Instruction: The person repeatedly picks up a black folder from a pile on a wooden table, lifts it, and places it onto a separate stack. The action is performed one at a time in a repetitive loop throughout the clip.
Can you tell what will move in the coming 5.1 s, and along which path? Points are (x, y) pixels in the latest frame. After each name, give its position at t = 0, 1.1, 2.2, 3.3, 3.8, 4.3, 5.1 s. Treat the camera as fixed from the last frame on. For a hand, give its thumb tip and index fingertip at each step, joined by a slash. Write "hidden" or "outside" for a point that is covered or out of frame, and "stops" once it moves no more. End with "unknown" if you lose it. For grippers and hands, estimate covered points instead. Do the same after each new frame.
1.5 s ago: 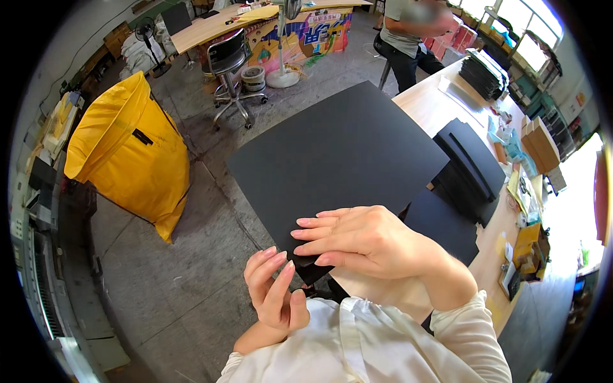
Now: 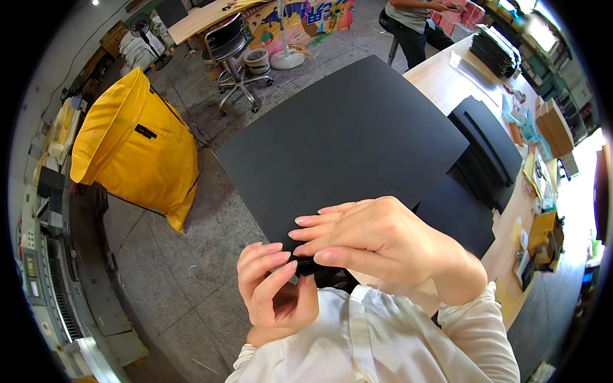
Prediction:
black folder sheets: (340, 158) (340, 158) (340, 158) (340, 158) (340, 158) (342, 156) (450, 217)
left hand: (305, 267)/(293, 266) (304, 270)/(294, 263) (304, 270)/(295, 265) (302, 272)/(296, 266) (304, 272)/(293, 265) (302, 271)/(292, 264) (336, 365)/(325, 361)
right hand: (324, 259)/(311, 253) (324, 260)/(310, 251) (324, 270)/(308, 246) (325, 276)/(308, 247) (321, 270)/(309, 247) (318, 266)/(312, 245) (467, 259)/(472, 238)

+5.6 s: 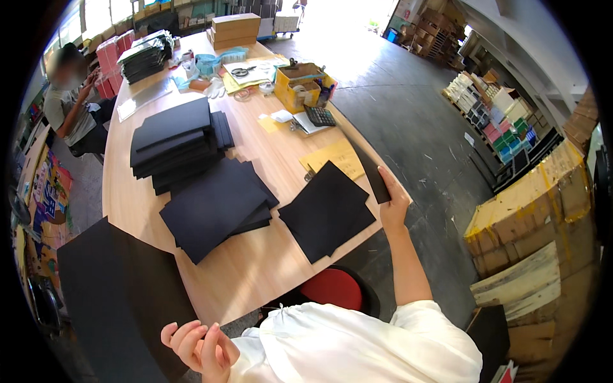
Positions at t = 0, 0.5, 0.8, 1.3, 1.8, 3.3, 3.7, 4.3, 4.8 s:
black folder sheets: (369, 170) (319, 202) (163, 289) stops
left hand: (208, 330)/(212, 329) (193, 344)/(196, 343) outside outside outside outside outside outside outside
right hand: (385, 195)/(377, 170) (343, 222)/(322, 215) (278, 194)/(263, 190) (167, 377)/(145, 381) (154, 376)/(140, 376) (153, 379)/(142, 374) (146, 379)/(141, 373) stops

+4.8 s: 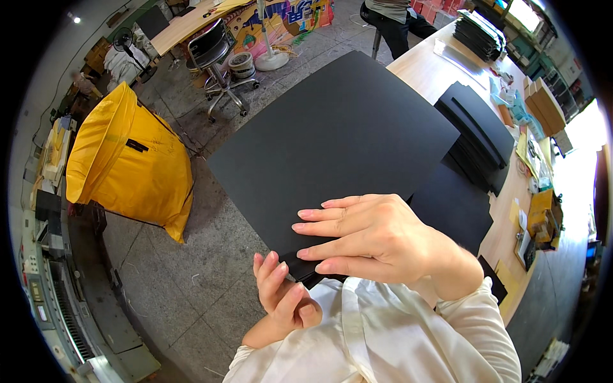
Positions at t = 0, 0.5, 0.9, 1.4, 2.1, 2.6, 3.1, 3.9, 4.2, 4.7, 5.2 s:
black folder sheets: (332, 158) (332, 158) (332, 158) (332, 158) (341, 141) (510, 301) (466, 301) (451, 310) (451, 318) (467, 305) (468, 296)
left hand: (298, 309)/(295, 283) (296, 308)/(290, 282) (297, 310)/(290, 283) (295, 308)/(290, 280) (298, 282)/(271, 304) (431, 304)/(444, 303) (433, 297)/(442, 290) (449, 296)/(452, 279) (445, 294)/(450, 272) (456, 293)/(464, 277) (448, 289)/(453, 271)
right hand: (323, 267)/(315, 251) (323, 267)/(315, 250) (324, 267)/(313, 251) (322, 265)/(314, 250) (377, 206)/(350, 182) (518, 329)/(514, 330) (443, 328)/(447, 314) (475, 324)/(479, 315) (473, 338)/(486, 327) (469, 333)/(484, 328) (466, 324)/(479, 321)

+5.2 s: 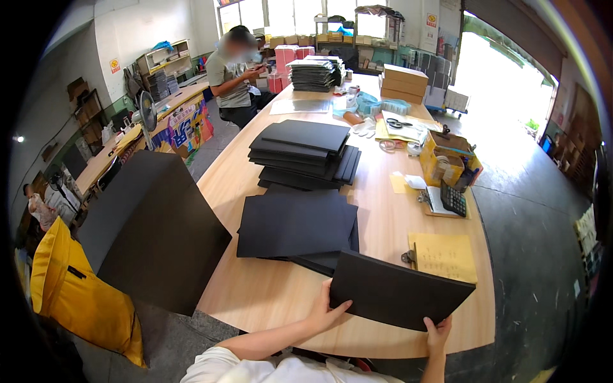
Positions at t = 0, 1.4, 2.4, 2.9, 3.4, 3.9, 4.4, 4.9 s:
black folder sheets: (397, 292) (296, 224) (265, 228) (294, 225) (270, 209) stops
left hand: (350, 300)/(339, 279) (290, 219)/(278, 199) (239, 278)/(230, 267) (249, 252)/(245, 244) (242, 276)/(223, 252) (115, 295)/(102, 277) (119, 292)/(101, 269) (122, 295)/(102, 272)
right hand: (425, 318)/(442, 302) (311, 241)/(320, 217) (267, 227)/(265, 217) (274, 250)/(272, 238) (219, 238)/(211, 226) (110, 273)/(101, 260) (107, 267)/(100, 259) (108, 268)/(100, 258)

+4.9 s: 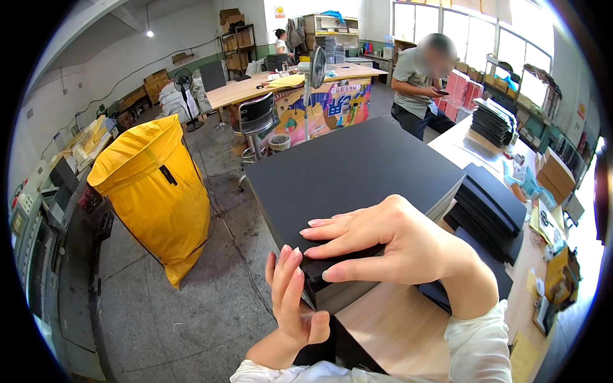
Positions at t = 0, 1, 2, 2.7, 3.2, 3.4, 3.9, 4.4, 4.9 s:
left hand: (322, 314)/(299, 266) (322, 325)/(303, 279) (322, 321)/(303, 285) (325, 317)/(305, 284) (319, 322)/(297, 289) (319, 321)/(301, 287) (316, 321)/(299, 286) (313, 319)/(296, 284) (318, 316)/(295, 263)

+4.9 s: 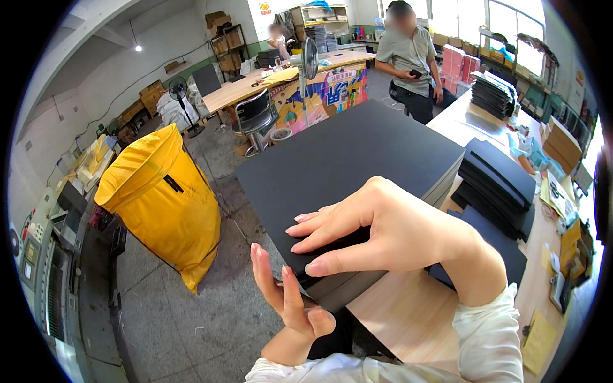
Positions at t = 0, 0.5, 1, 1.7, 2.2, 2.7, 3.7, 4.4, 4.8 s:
black folder sheets: (343, 168) (343, 168) (343, 168) (343, 168) (343, 168) (343, 168) (387, 147) (515, 377) (525, 372)
left hand: (315, 313)/(286, 261) (311, 318)/(291, 267) (309, 314)/(290, 267) (311, 313)/(291, 267) (309, 313)/(290, 268) (307, 313)/(290, 268) (234, 188)/(231, 164) (510, 337)/(520, 332) (486, 341)/(499, 337)

